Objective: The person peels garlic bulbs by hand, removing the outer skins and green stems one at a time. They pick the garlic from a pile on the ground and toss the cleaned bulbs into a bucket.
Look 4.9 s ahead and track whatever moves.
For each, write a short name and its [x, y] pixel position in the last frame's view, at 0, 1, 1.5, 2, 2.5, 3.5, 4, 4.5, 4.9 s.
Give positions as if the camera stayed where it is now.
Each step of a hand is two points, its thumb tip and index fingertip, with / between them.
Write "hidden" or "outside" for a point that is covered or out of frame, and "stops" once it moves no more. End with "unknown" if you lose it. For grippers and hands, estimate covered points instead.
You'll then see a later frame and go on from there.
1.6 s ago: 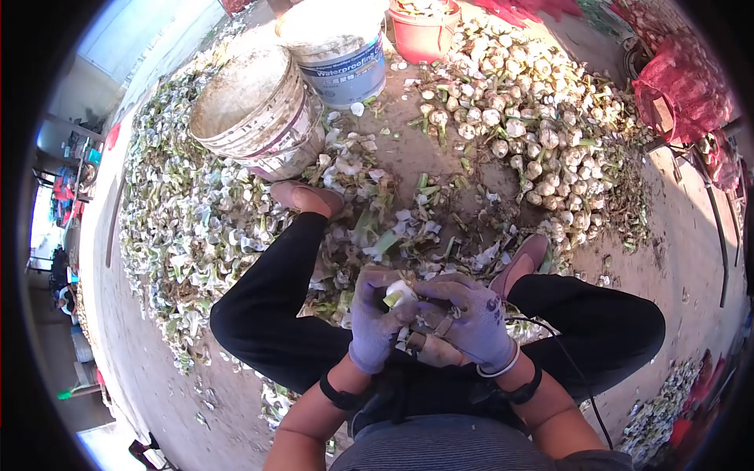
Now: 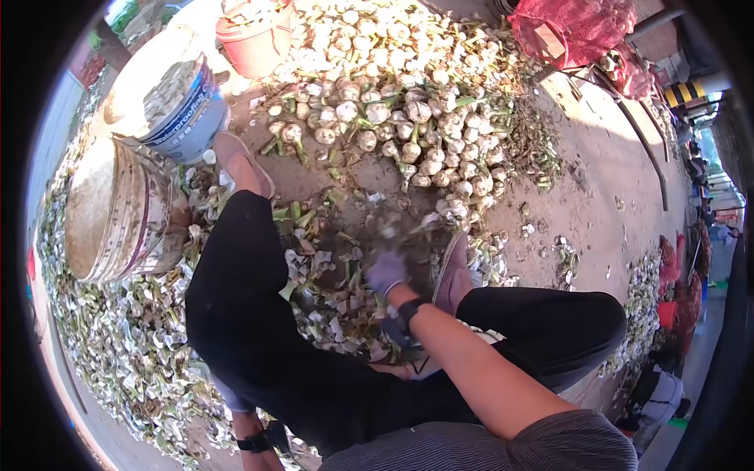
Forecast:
white garlic bulb with green stem: hidden hidden hidden hidden hidden [229, 443] [237, 432] [211, 411] [213, 422]
garlic bulb with long green stem: hidden hidden hidden hidden hidden [215, 412] [224, 414] [203, 391] hidden
left hand: [222, 364]/[222, 351] [351, 315]/[351, 296] [174, 382]/[170, 378] [257, 130]/[251, 123] [211, 290]/[201, 260] [204, 430]/[211, 401] [217, 419]/[230, 394] [187, 396]/[186, 377] [231, 254]/[222, 246]
right hand: [371, 265]/[380, 249] [427, 238]/[424, 237] [523, 173]/[521, 167] [574, 263]/[566, 248] [350, 434]/[330, 412] [240, 406]/[233, 398] [239, 409]/[229, 407] [258, 384]/[240, 365] [282, 368]/[269, 357]

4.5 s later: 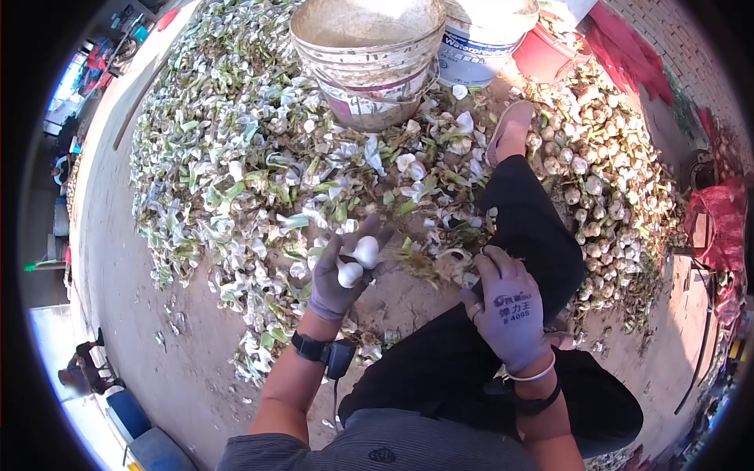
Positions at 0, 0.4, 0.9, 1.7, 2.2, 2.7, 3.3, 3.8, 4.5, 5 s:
white garlic bulb with green stem: [350, 274] [367, 288] [397, 312] [419, 349] [414, 344] [401, 352] [379, 353] [383, 352] [369, 347] [386, 356]
garlic bulb with long green stem: [366, 251] hidden hidden hidden hidden hidden [410, 345] [410, 334] [395, 329] hidden
small garlic bulb with thin stem: hidden hidden [457, 290] [453, 310] [445, 303] [436, 313] [434, 320] [415, 300] [412, 304] [412, 311]
left hand: [340, 239]/[360, 223] [435, 174]/[430, 161] [452, 300]/[445, 258] [456, 328]/[441, 290] [443, 314]/[438, 277] [428, 316]/[430, 283] [423, 328]/[439, 303] [418, 320]/[413, 287] [392, 307]/[411, 292] [402, 311]/[408, 294]
right hand: [470, 294]/[475, 266] [535, 297]/[534, 282] [471, 287]/[470, 270] [481, 302]/[462, 287] [467, 296]/[459, 304] [460, 326]/[460, 313] [482, 319]/[465, 301] [435, 314]/[451, 300] [432, 299]/[422, 278] [422, 309]/[432, 297]

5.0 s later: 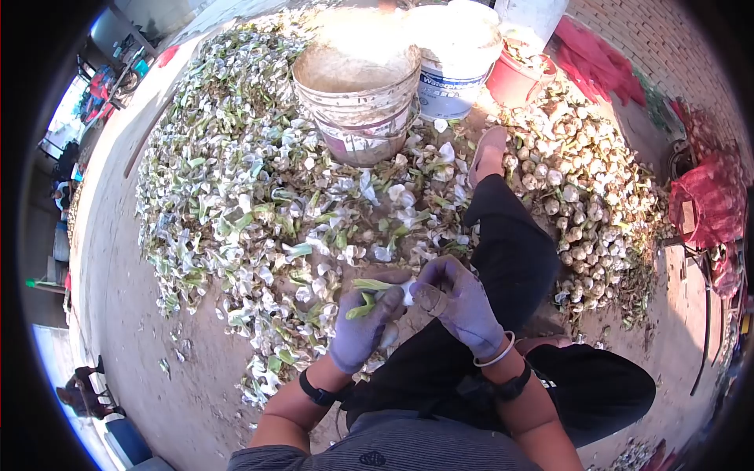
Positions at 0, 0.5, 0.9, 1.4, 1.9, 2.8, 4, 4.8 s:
white garlic bulb with green stem: [386, 337] [385, 331] [384, 327] [382, 321] hidden hidden hidden hidden
small garlic bulb with thin stem: [405, 293] [412, 291] [408, 285] [392, 268] hidden hidden hidden hidden
large garlic bulb with thick green stem: hidden hidden hidden hidden hidden [632, 234] [680, 256] [590, 268]
left hand: [397, 293]/[402, 284] [402, 290]/[405, 280] [397, 284]/[402, 270] [372, 267]/[397, 253] [481, 38]/[452, 6] [490, 222]/[493, 226] [676, 271]/[672, 240] [584, 287]/[595, 253]
right hand: [413, 286]/[420, 279] [429, 304]/[437, 287] [430, 297]/[437, 291] [475, 279]/[489, 279] [652, 358]/[662, 350] [637, 236]/[638, 228] [718, 314]/[708, 297] [607, 281]/[595, 273]

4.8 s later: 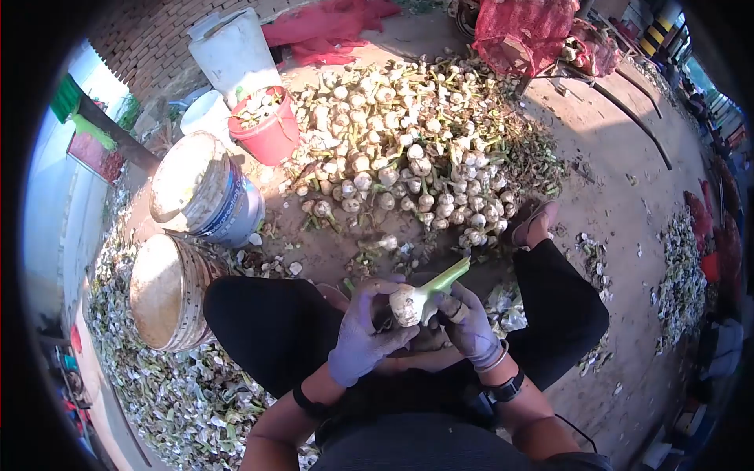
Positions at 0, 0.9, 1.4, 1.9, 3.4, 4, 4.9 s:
large garlic bulb with thick green stem: [408, 305] [379, 313] [380, 313] [368, 295] [346, 282] [328, 278] [369, 294]
left hand: [415, 332]/[397, 292] [371, 307]/[383, 305] [366, 311]/[389, 308] [355, 285]/[371, 279] [352, 278]/[351, 258] [324, 268]/[330, 253] [382, 288]/[361, 252]
right hand: [439, 293]/[425, 291] [407, 318]/[402, 313] [412, 306]/[400, 295] [421, 292]/[424, 282] [362, 288]/[363, 277] [399, 245]/[401, 238] [384, 256]/[384, 252]

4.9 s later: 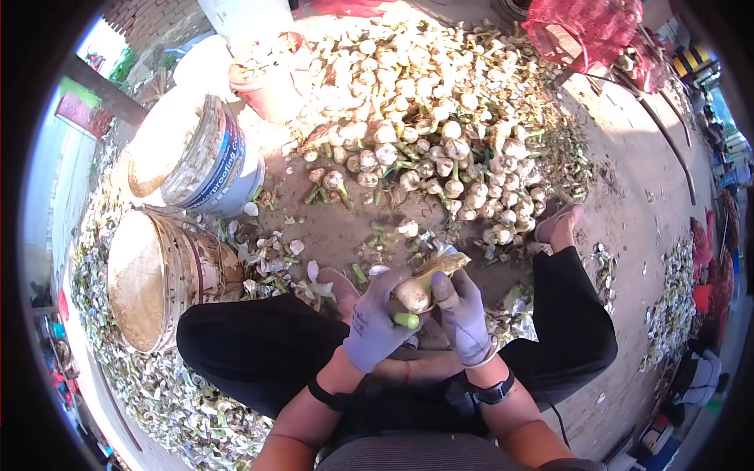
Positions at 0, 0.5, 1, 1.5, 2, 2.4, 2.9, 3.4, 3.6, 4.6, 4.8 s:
large garlic bulb with thick green stem: [408, 320] [410, 373] [415, 362] [391, 350] [356, 307] [344, 303] [332, 296] hidden hidden hidden hidden
large garlic bulb with green stem: [413, 293] [423, 336] [422, 327] [415, 326] [359, 271] [343, 267] [329, 258] hidden hidden hidden hidden
garlic bulb with slender stem: [408, 228] [408, 228] [408, 228] [408, 228] [408, 228] [408, 228] [408, 228] [392, 273] [385, 295] [401, 285] [409, 307]
left hand: [421, 312]/[402, 268] [429, 360]/[419, 315] [433, 338]/[420, 304] [411, 330]/[409, 307] [344, 284]/[345, 268] [316, 275]/[329, 259] [303, 264]/[330, 253] [199, 303]/[164, 277] [388, 317]/[368, 275] [424, 303]/[409, 270] [415, 310]/[421, 292]
right hand: [433, 278]/[428, 267] [452, 332]/[438, 321] [454, 334]/[451, 297] [503, 314]/[476, 313] [382, 313]/[392, 301] [411, 290]/[414, 280] [354, 290]/[352, 284] [383, 239]/[385, 234] [409, 265]/[387, 270] [448, 315]/[442, 298] [449, 306]/[439, 290]

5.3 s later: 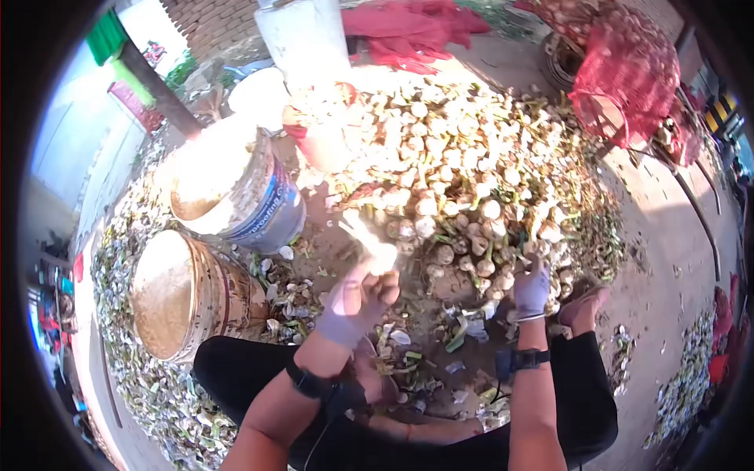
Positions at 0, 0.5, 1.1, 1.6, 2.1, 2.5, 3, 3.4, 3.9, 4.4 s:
round garlic bulb with green stem: hidden [545, 236] [447, 406] [451, 385] [425, 368] [428, 388] [433, 376] [422, 378] [409, 373] [387, 329]
left hand: [366, 259]/[385, 253] [437, 270]/[442, 259] [435, 412]/[455, 402] [447, 394]/[453, 368] [435, 372]/[436, 355] [420, 361]/[437, 353] [424, 355]/[440, 349] [419, 358]/[433, 355] [392, 357]/[418, 354] [367, 316]/[386, 314]
right hand: [516, 269]/[530, 259] [519, 246]/[521, 245] [475, 393]/[461, 385] [483, 405]/[479, 387] [459, 374]/[478, 361] [465, 431]/[472, 424] [455, 376]/[457, 370] [435, 383]/[444, 385] [446, 381]/[449, 381] [401, 399]/[392, 390]

